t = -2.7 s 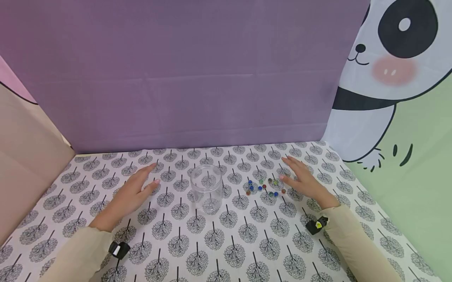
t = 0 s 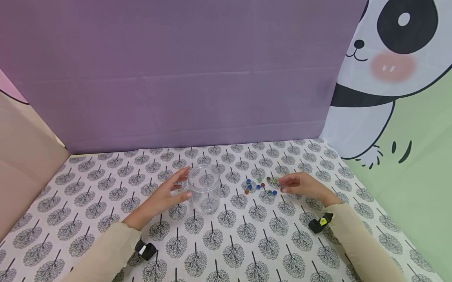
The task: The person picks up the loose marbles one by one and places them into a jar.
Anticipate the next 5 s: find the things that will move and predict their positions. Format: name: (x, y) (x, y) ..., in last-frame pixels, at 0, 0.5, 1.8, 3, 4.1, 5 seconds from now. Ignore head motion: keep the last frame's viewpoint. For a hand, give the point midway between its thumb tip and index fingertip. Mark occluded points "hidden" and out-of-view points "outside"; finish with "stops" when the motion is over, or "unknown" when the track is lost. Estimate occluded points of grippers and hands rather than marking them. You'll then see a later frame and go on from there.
brown glass marble: (282, 190) (282, 190) (282, 190) (280, 190) (276, 188) (262, 185)
left hand: (186, 179) (187, 180) (196, 181) (198, 182) stops
right hand: (273, 185) (274, 188) (274, 190) (273, 190) (270, 189) (255, 185)

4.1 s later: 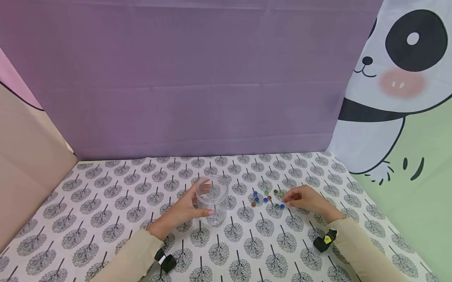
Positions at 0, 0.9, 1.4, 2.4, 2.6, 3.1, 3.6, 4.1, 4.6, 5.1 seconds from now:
brown glass marble: (284, 201) (269, 197) (262, 196) (256, 196) (254, 196) (249, 195) (245, 194) (240, 190) (235, 187) (231, 184)
right hand: (277, 200) (262, 196) (255, 196) (248, 197) (246, 197) (241, 196) (236, 194) (231, 191) (227, 187) (224, 185)

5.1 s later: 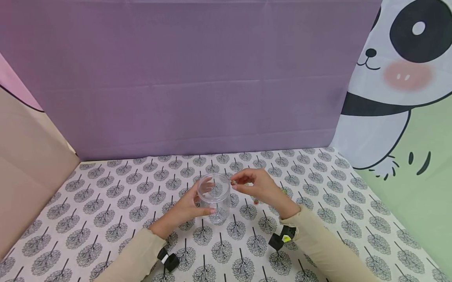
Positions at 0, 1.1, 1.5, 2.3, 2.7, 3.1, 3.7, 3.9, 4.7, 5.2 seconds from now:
right hand: (226, 183) (220, 183) (220, 182) (220, 182) (220, 183) (220, 183) (220, 183) (221, 183) (234, 183) (250, 185)

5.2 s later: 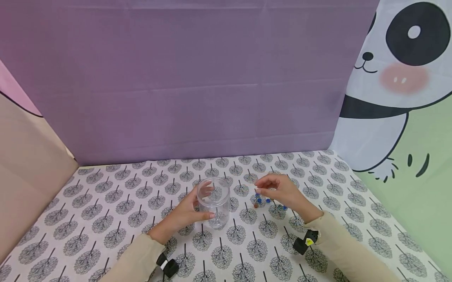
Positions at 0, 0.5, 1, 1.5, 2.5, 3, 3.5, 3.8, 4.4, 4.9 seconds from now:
yellow-green glass marble: (284, 194) (284, 194) (284, 194) (284, 194) (284, 194) (285, 194) (284, 193) (282, 191) (273, 193) (269, 192)
right hand: (250, 188) (265, 191) (274, 191) (276, 192) (276, 193) (276, 194) (276, 193) (274, 191) (267, 191) (261, 192)

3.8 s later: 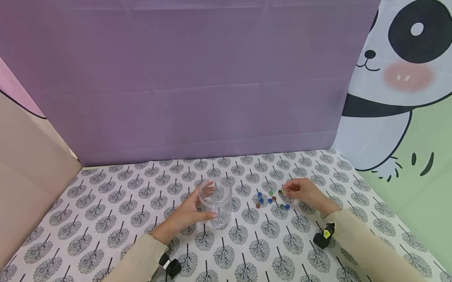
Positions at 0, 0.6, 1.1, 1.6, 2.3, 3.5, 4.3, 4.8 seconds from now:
yellow-green glass marble: (284, 191) (275, 192) (271, 191) (265, 193) (255, 195) (249, 191) (244, 185) (240, 182)
right hand: (276, 191) (269, 191) (263, 192) (257, 194) (248, 195) (241, 191) (236, 185) (233, 183)

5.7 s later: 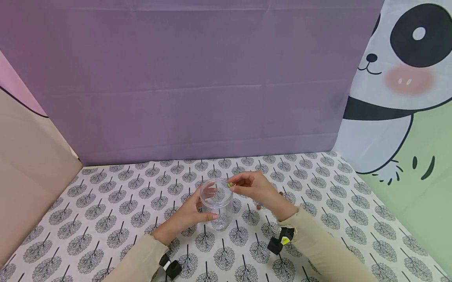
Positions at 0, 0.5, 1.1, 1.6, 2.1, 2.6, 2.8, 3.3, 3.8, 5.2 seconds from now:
yellow-green glass marble: (230, 185) (226, 185) (226, 185) (227, 184) (228, 184) (220, 211) (217, 222) stops
right hand: (223, 185) (220, 185) (220, 186) (221, 185) (221, 185) (222, 185) (223, 186) (229, 187) (243, 187) (269, 198)

